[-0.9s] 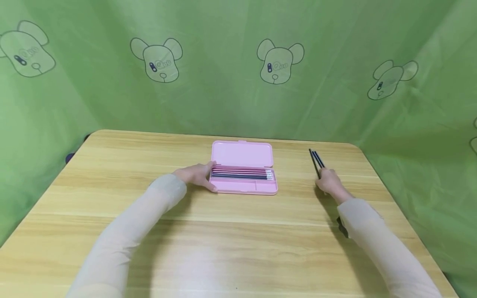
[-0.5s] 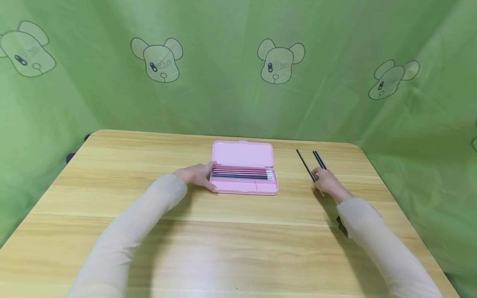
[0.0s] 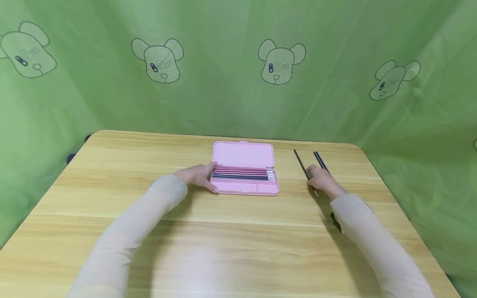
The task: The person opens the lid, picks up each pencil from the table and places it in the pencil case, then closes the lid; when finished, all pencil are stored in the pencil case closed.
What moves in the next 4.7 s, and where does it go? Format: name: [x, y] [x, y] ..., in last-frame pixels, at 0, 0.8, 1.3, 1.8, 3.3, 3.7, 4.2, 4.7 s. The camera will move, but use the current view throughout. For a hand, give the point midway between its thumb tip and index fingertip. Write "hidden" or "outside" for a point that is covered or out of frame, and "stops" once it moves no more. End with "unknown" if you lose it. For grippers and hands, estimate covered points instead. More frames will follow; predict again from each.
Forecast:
dark blue pencil: [306, 171] [281, 161] [256, 169] [243, 175] stops
right hand: [317, 175] [305, 168] [281, 172] [267, 174] [265, 175] stops

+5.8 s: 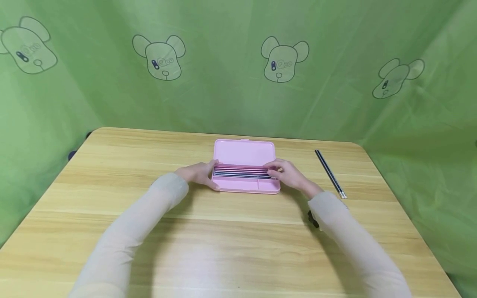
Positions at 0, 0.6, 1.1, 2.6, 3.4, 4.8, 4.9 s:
dark blue pencil: [328, 173] [328, 173] [328, 173] [326, 170] [315, 172] [259, 167] [257, 167]
right hand: [277, 169] [292, 170] [311, 168] [335, 177] [328, 177] [277, 171] [273, 171]

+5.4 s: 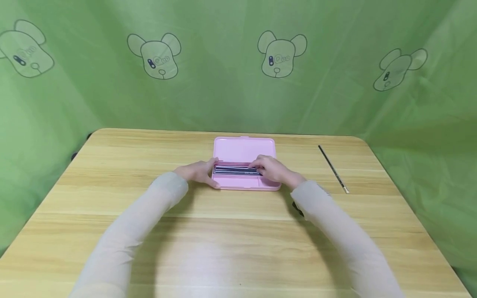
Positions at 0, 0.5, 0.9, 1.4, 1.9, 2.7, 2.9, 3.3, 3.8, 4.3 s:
right hand: [265, 168] [263, 168] [264, 168] [264, 168] [269, 166] [298, 161] [306, 162] [319, 162] [330, 161] [335, 162]

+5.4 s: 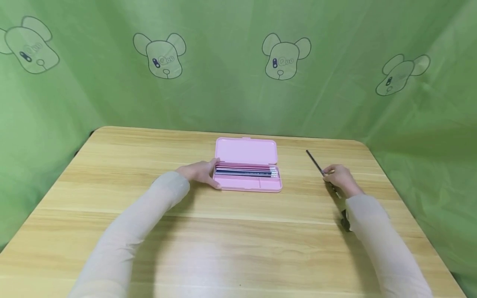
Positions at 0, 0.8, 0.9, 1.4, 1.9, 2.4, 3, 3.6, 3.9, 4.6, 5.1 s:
dark blue pencil: [320, 171] [289, 155] [286, 154] [261, 159] [248, 168] [247, 170] [246, 170] [245, 170] [246, 170] hidden hidden
right hand: [334, 175] [308, 163] [304, 161] [280, 163] [264, 167] [262, 167] [258, 168] [259, 169] [260, 167] [287, 151] [289, 146]

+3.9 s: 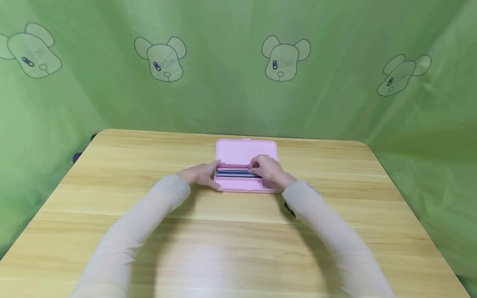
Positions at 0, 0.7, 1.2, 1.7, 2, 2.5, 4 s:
right hand: [262, 169] [289, 153] [291, 148] [295, 141] [297, 143] [296, 160] [292, 174]

